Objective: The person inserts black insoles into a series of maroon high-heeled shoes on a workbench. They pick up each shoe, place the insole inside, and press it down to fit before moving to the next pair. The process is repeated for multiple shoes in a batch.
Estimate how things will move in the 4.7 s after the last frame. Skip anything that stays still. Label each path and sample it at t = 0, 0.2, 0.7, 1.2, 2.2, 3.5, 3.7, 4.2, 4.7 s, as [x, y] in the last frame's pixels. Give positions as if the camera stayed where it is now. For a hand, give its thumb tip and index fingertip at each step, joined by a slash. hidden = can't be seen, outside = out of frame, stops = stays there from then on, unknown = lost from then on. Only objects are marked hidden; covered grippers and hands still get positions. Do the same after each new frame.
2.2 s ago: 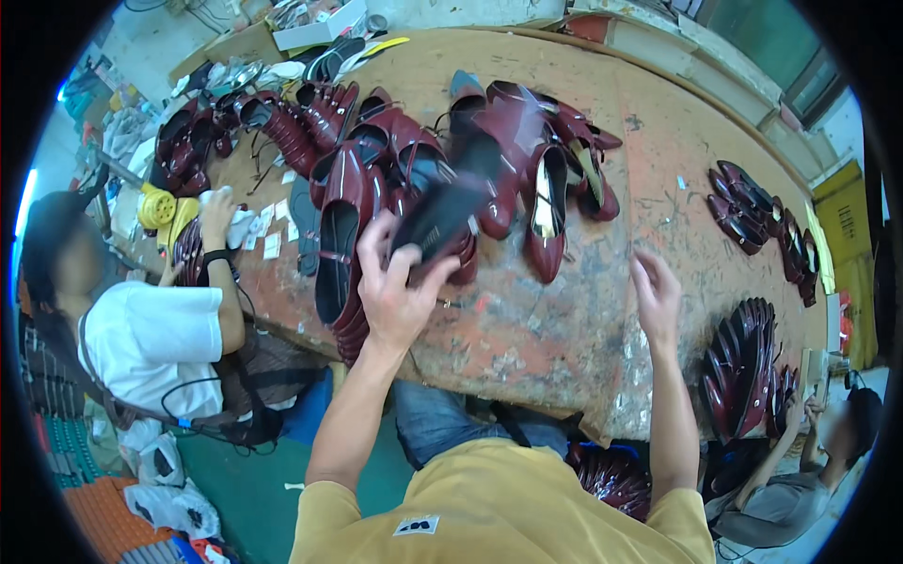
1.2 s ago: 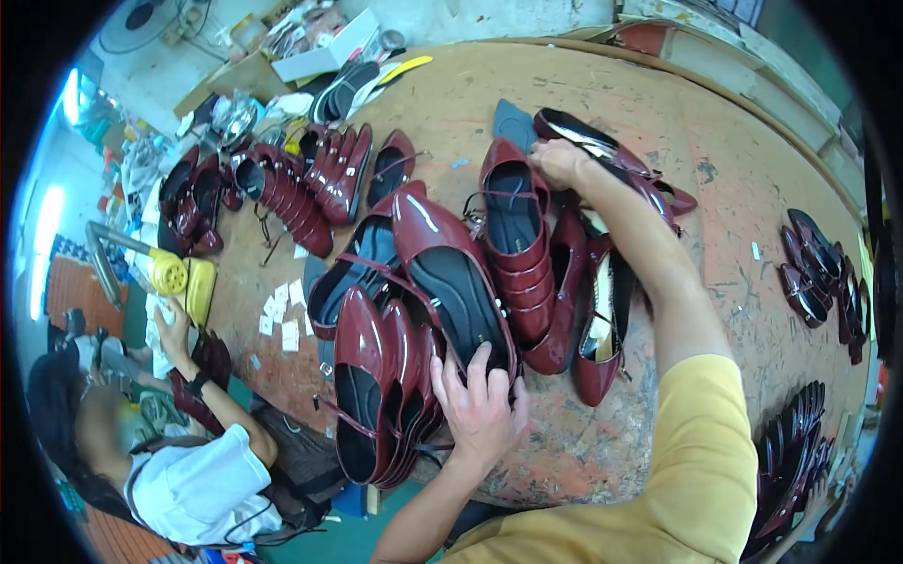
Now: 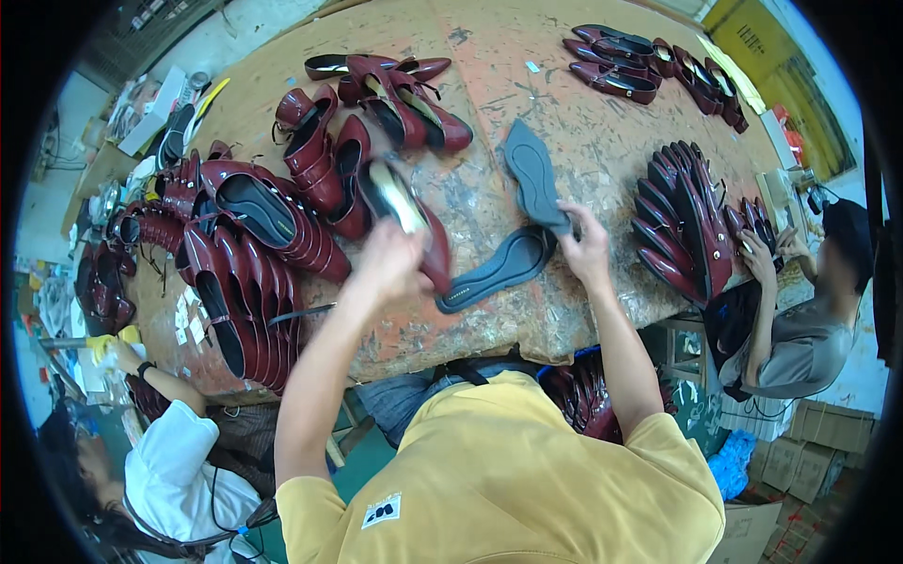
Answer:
maroon patent shoe: [406, 223] [414, 307] [406, 308] [422, 336] [410, 330] [439, 306] [457, 304] [452, 302] [466, 296]
black insole: [533, 176] [572, 141] [514, 222] [488, 186] [447, 303] [441, 306] [464, 303] [433, 311] [460, 292]
left hand: [427, 282]/[421, 240] [473, 325]/[437, 295] [387, 349]/[372, 315] [385, 380]/[378, 373] [410, 375]/[426, 359] [415, 354]/[428, 317] [424, 357]/[440, 309] [410, 359]/[430, 329] [447, 346]/[478, 309]
right hand: [560, 226]/[563, 203] [611, 151]/[615, 140] [536, 225]/[500, 209] [513, 194]/[512, 184] [471, 319]/[463, 297] [462, 320]/[443, 286] [495, 302]/[497, 279] [463, 332]/[454, 310] [487, 321]/[472, 254]

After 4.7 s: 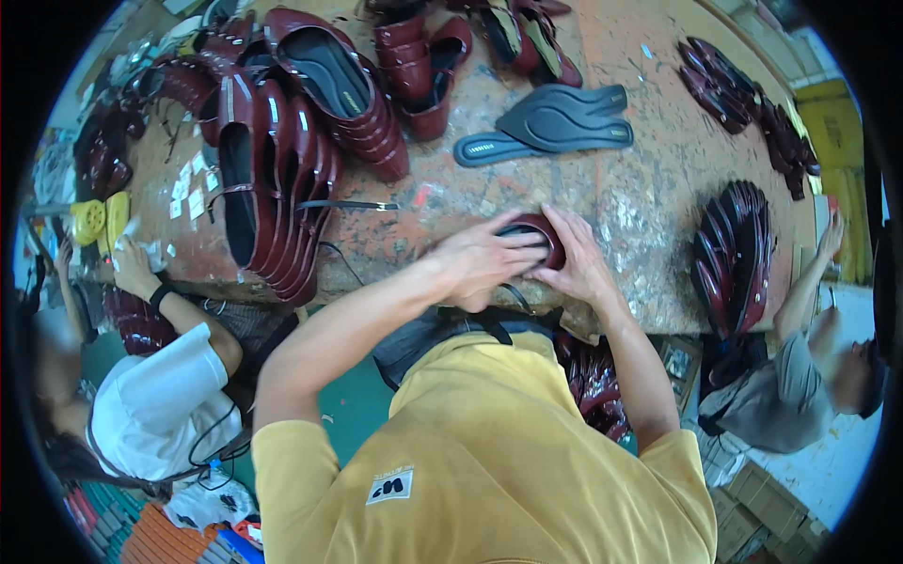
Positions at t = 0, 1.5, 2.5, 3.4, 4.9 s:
maroon patent shoe: [525, 243] [468, 241] [234, 154] [235, 169] hidden
maroon patent shoe: [505, 34] [505, 34] [505, 34] [498, 14] [482, 249]
black insole: [519, 237] [462, 241] [231, 169] [233, 185] hidden
black insole: [564, 124] [564, 124] [575, 186] [642, 282] [471, 255]
left hand: [486, 288]/[531, 261] [424, 264]/[428, 231] [272, 231]/[253, 222] [527, 55]/[501, 47] [437, 295]/[423, 260]
right hand: [532, 275]/[546, 203] [502, 299]/[470, 249] [599, 186]/[586, 168] [630, 285]/[630, 254] [462, 269]/[450, 259]

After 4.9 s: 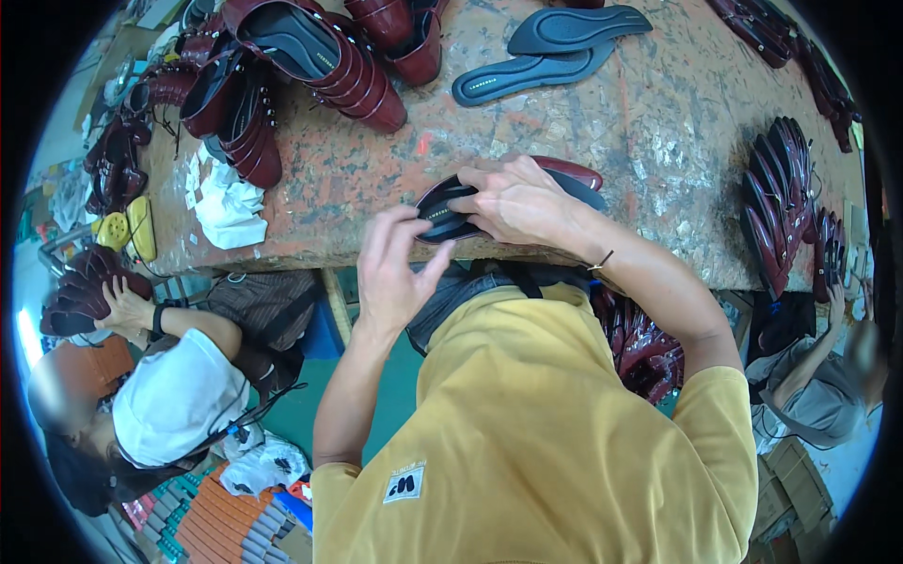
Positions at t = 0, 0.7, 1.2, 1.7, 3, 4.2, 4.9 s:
maroon patent shoe: [494, 195] [521, 191] [510, 193] [497, 197] [487, 205] [308, 175] [308, 175]
maroon patent shoe: outside outside outside outside outside outside [470, 211]
black insole: [487, 202] [523, 191] [487, 197] [489, 197] [449, 193] [302, 190] [302, 190]
black insole: [578, 28] [578, 28] [578, 28] [578, 28] [578, 28] [593, 149] [518, 176]
left hand: [449, 249]/[429, 213] [473, 249]/[500, 194] [455, 253]/[494, 214] [505, 247]/[544, 201] [410, 225]/[409, 191] [594, 15]/outside [438, 250]/[428, 212]
right hand: [477, 218]/[463, 208] [560, 202]/[558, 171] [533, 224]/[531, 178] [549, 226]/[559, 139] [424, 245]/[402, 198] [593, 198]/[602, 169] [548, 200]/[531, 173]

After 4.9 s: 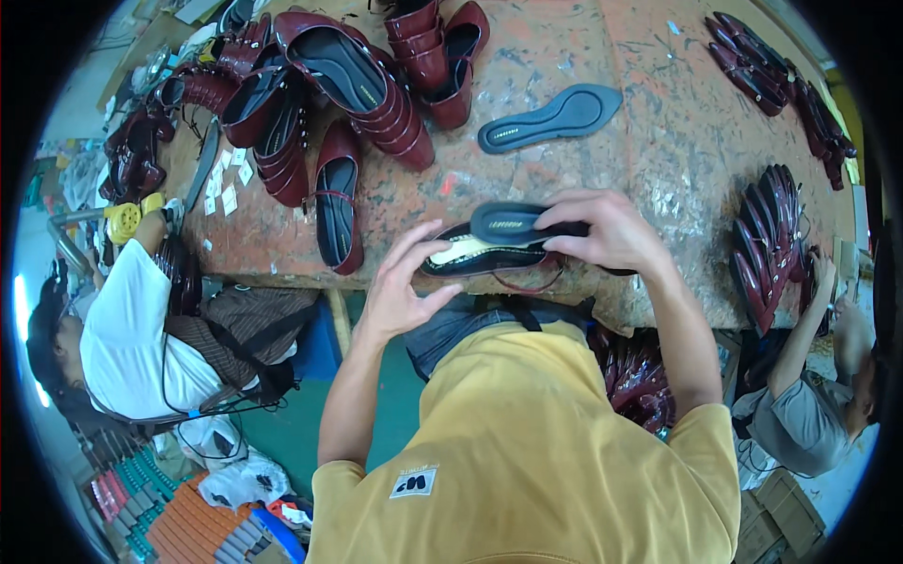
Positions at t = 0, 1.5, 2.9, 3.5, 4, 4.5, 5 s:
maroon patent shoe: [487, 251] [533, 232] [636, 216] [505, 245] [375, 206] [327, 184] [331, 194]
black insole: [533, 223] [497, 239] hidden [467, 234] [354, 225] [323, 196] [330, 206]
left hand: [452, 285]/[447, 250] [472, 285]/[493, 247] [598, 256]/[652, 206] [445, 264]/[432, 238] [356, 271]/[329, 287] [341, 242]/[334, 255] [343, 260]/[325, 253]
right hand: [556, 246]/[543, 220] [508, 264]/[505, 252] [589, 263]/[556, 216] [452, 284]/[423, 244] [566, 171]/[562, 128] [540, 158]/[539, 117] outside

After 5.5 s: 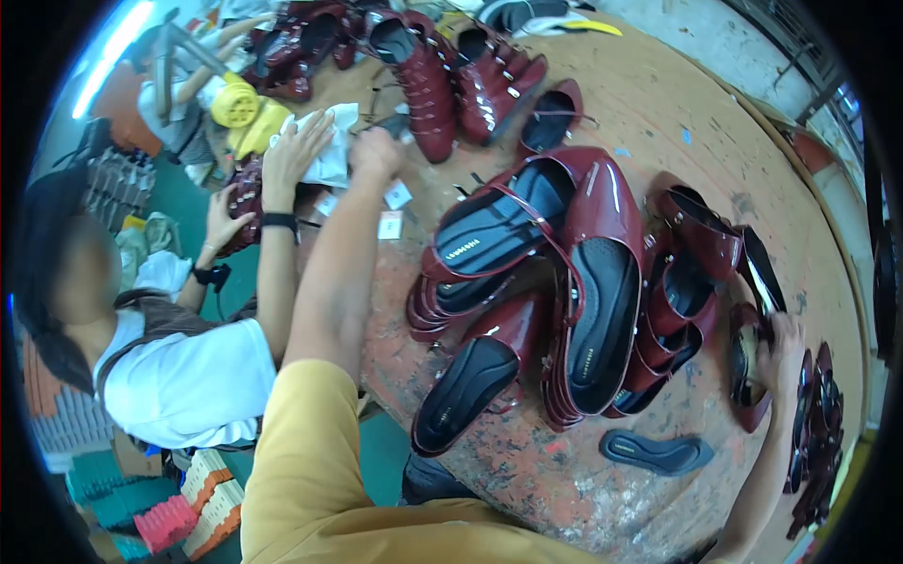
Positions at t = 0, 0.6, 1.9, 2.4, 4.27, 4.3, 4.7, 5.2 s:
maroon patent shoe: [749, 367] [599, 524] [565, 520] [545, 517] [574, 507] [573, 507] [553, 518] outside
maroon patent shoe: [762, 275] [598, 469] stops
black insole: [388, 130] [332, 124] [632, 548] [532, 507] [584, 508] [583, 508] [550, 515] [543, 507]
left hand: [394, 144]/[381, 146] [324, 137]/[321, 139] [513, 524]/[535, 512] [487, 504]/[497, 482] [530, 513]/[580, 512] [532, 513]/[581, 511] [516, 511]/[549, 482] outside
right hand: [772, 343]/[774, 323] [628, 504]/[622, 488] [630, 536]/[649, 529] [532, 514]/[530, 496] [574, 520]/[615, 492] [575, 519]/[615, 490] [571, 535]/[586, 520] [611, 552]/[620, 530]

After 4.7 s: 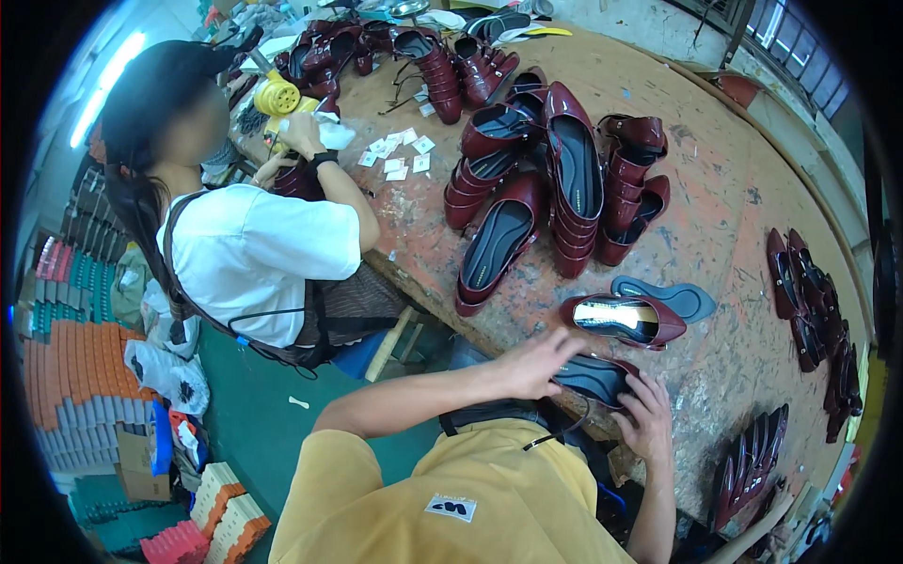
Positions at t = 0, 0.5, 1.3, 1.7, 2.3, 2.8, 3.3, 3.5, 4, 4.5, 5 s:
maroon patent shoe: [595, 379] [706, 419] [592, 386] [571, 330] [511, 236] [505, 213] stops
maroon patent shoe: [622, 320] [622, 320] [622, 320] [622, 320] [622, 320] [622, 320] [618, 329] [596, 378] [595, 375] [585, 378] [609, 390]
black insole: [593, 378] [585, 370] [572, 358] [552, 327] [500, 247] [497, 223] stops
black insole: hidden hidden hidden hidden hidden [669, 81] [691, 405] [681, 394] [581, 371] [580, 374] [617, 389]
left hand: [559, 389]/[582, 347] [688, 427]/[730, 422] [540, 374]/[546, 352] [522, 343]/[496, 332] [502, 314]/[485, 281] [493, 274]/[476, 254] [563, 338]/[567, 331] [537, 376]/[546, 368] [545, 376]/[557, 340] [521, 385]/[536, 356] [554, 391]/[597, 371]
right hand: [617, 416]/[626, 388] [662, 424]/[662, 387] [539, 390]/[539, 350] [691, 308]/[686, 292] [572, 131]/[570, 140] [666, 62]/[670, 54] [696, 389]/[705, 393] [672, 396]/[684, 391] [576, 381]/[569, 362] [586, 382]/[592, 357] [613, 400]/[633, 379]

